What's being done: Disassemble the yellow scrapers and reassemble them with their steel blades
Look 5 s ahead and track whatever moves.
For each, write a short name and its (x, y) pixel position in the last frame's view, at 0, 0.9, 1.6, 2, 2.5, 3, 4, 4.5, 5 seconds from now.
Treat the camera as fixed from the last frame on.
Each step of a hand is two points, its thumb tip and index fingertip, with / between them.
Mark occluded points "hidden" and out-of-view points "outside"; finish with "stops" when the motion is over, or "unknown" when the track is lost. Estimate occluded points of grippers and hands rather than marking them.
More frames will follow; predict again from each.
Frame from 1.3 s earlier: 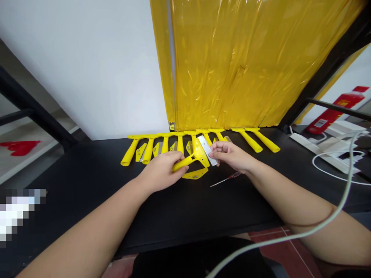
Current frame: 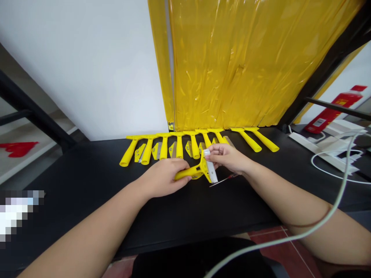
yellow scraper handle: (191, 171) (189, 170) (186, 168) (180, 165) (177, 162) (177, 162) (179, 164) (183, 169) (185, 173)
steel scraper blade: (210, 166) (202, 164) (198, 156) (192, 156) (190, 154) (190, 154) (193, 157) (198, 164) (203, 177)
yellow clamp plate: (197, 177) (197, 177) (197, 177) (197, 177) (195, 177) (196, 174) (216, 158) (209, 158) (201, 167)
left hand: (190, 177)/(187, 176) (188, 175)/(203, 167) (183, 171)/(196, 155) (177, 167)/(191, 153) (174, 167)/(188, 152) (175, 166)/(188, 151) (178, 168)/(191, 154) (182, 173)/(194, 157) (184, 175)/(197, 160)
right hand: (203, 160)/(205, 156) (198, 162)/(202, 163) (197, 171)/(201, 170) (200, 167)/(201, 171) (204, 179)/(200, 177) (206, 173)/(203, 177) (216, 155)/(211, 151) (209, 155)/(211, 144) (197, 161)/(204, 156)

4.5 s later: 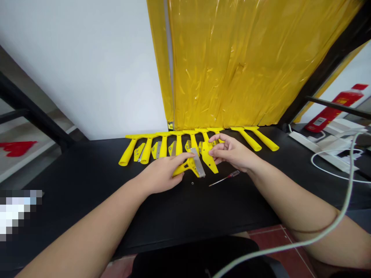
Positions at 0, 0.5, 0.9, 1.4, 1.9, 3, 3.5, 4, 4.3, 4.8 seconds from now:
steel scraper blade: (198, 163) (202, 177) (203, 177) (203, 177) (203, 179) (203, 167) (203, 165) (202, 165) (198, 160) (198, 162)
yellow clamp plate: (208, 158) (201, 166) (200, 167) (199, 164) (200, 166) (197, 166) (197, 165) (196, 165) (192, 160) (192, 162)
small metal nut: (204, 176) (204, 176) (204, 176) (204, 176) (204, 176) (204, 176) (204, 176) (204, 176) (204, 176) (203, 166)
left hand: (181, 173)/(193, 156) (183, 175)/(196, 159) (184, 174)/(196, 165) (184, 173)/(195, 165) (185, 174)/(197, 164) (183, 172)/(193, 167) (182, 170)/(198, 167) (182, 170)/(195, 165) (177, 167)/(190, 162) (178, 168)/(190, 163)
right hand: (208, 155)/(210, 143) (196, 160)/(203, 155) (197, 159)/(202, 157) (197, 158)/(201, 154) (199, 159)/(202, 158) (196, 160)/(201, 158) (196, 162)/(202, 159) (195, 159)/(199, 160) (207, 173)/(204, 174) (204, 167)/(204, 169)

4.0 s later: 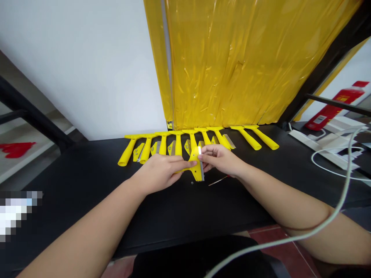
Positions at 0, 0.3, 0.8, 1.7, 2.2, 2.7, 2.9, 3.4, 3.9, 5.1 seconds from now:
yellow scraper handle: (181, 171) (178, 166) (178, 168) (186, 173) (169, 156) (175, 161) (178, 162) (182, 164) stops
steel scraper blade: (201, 164) (197, 159) (197, 161) (204, 169) (185, 149) (191, 151) (194, 150) stops
yellow clamp plate: (196, 164) (192, 160) (192, 161) (198, 170) (180, 150) (187, 154) (190, 154) stops
small metal nut: hidden (204, 175) (202, 165) hidden hidden hidden hidden hidden hidden hidden
small metal nut: (192, 182) (192, 182) (192, 182) (192, 182) (191, 183) (193, 171) (196, 160) hidden hidden hidden
left hand: (182, 170)/(195, 165) (177, 167)/(189, 161) (178, 168)/(190, 163) (182, 172)/(196, 169) (169, 158)/(176, 150) (174, 162)/(185, 155) (177, 163)/(188, 155) (180, 165)/(192, 156) stops
right hand: (195, 158)/(198, 159) (207, 172)/(203, 173) (204, 167)/(204, 168) (195, 158)/(202, 150) (193, 185)/(189, 185) (195, 171)/(195, 173) (196, 162)/(197, 162) (192, 163)/(201, 154) (193, 163)/(201, 153) (195, 164)/(196, 164)

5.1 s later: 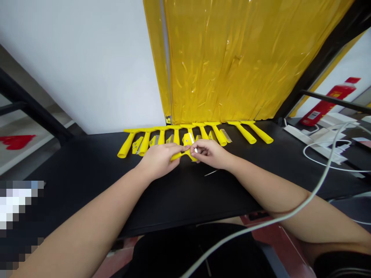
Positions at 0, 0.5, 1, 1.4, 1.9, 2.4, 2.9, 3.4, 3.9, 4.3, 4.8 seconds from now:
yellow scraper handle: (178, 155) (180, 154) (181, 156) (181, 157) (181, 153) (176, 156) (168, 151) (167, 157) (171, 162) (172, 163) (166, 158)
steel scraper blade: (193, 144) (193, 140) (196, 146) (196, 148) (198, 149) (195, 143) (186, 131) (185, 128) (188, 130) (190, 132) (186, 131)
yellow clamp plate: (188, 145) (189, 144) (191, 148) (192, 148) (193, 150) (189, 145) (184, 136) hidden hidden hidden hidden
small metal screw: hidden hidden hidden hidden hidden (195, 161) (194, 160) (196, 141) (194, 142) (195, 144) hidden
left hand: (177, 156)/(189, 148) (176, 156)/(188, 148) (178, 157)/(190, 151) (178, 157)/(190, 151) (178, 158)/(195, 157) (179, 155)/(188, 153) (180, 149)/(180, 142) (180, 145)/(174, 136) (184, 150)/(178, 140) (186, 152)/(179, 142) (179, 146)/(175, 138)
right hand: (191, 155)/(192, 156) (190, 153)/(193, 154) (191, 158)/(197, 150) (191, 156)/(197, 140) (191, 159)/(193, 151) (195, 142)/(197, 151) (199, 162)/(196, 164) (197, 145)/(196, 145) (196, 144)/(195, 145) (194, 146)/(199, 143) (209, 154)/(212, 148)

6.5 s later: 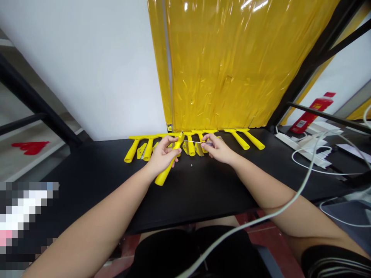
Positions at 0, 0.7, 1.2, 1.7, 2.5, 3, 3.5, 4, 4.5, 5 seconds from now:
yellow scraper handle: (173, 156) (170, 142) (169, 152) (170, 152) (167, 154) (167, 150) (160, 149) (167, 154) (174, 159) (173, 162)
steel scraper blade: (183, 134) (178, 116) hidden hidden (178, 128) (174, 126) (179, 130) (182, 134) hidden hidden
small red-handled screwdriver: (201, 143) (198, 128) (195, 134) (195, 135) (196, 136) (193, 146) (186, 159) (216, 123) (197, 137) (197, 138)
small metal screw: (192, 164) (192, 164) (192, 164) (192, 164) (192, 164) (192, 164) (190, 166) (205, 123) (189, 142) (190, 144)
left hand: (183, 151)/(175, 144) (179, 134)/(173, 126) (178, 140)/(170, 134) (179, 142)/(171, 136) (179, 144)/(171, 137) (175, 141)/(169, 133) (168, 136)/(167, 131) (177, 144)/(175, 137) (187, 152)/(185, 144) (188, 154)/(186, 146)
right hand: (201, 143)/(203, 144) (201, 122)/(202, 129) (197, 128)/(199, 135) unknown

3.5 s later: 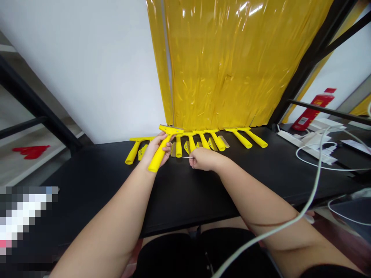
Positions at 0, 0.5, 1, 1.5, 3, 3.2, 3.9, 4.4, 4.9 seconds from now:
yellow scraper handle: (161, 149) (169, 155) (176, 160) (174, 162) (171, 154) (174, 155) (170, 153) stops
small red-handled screwdriver: (188, 158) (218, 119) (198, 134) (198, 135) (196, 134) (198, 135) (195, 132) (196, 134) (194, 132)
small metal screw: (192, 166) (206, 122) (190, 141) (191, 143) hidden hidden hidden hidden hidden
left hand: (169, 136)/(168, 132) (178, 144)/(176, 137) (188, 151)/(187, 144) (190, 153)/(188, 146) (181, 143)/(175, 136) (182, 144)/(176, 138) (180, 143)/(174, 137) stops
right hand: (196, 168)/(194, 168) (206, 122)/(204, 122) (190, 142)/(189, 141) (190, 144)/(195, 138) (195, 136)/(195, 138) (197, 128)/(198, 134) (195, 132)/(201, 133) (197, 131)/(200, 138) (195, 131)/(198, 133)

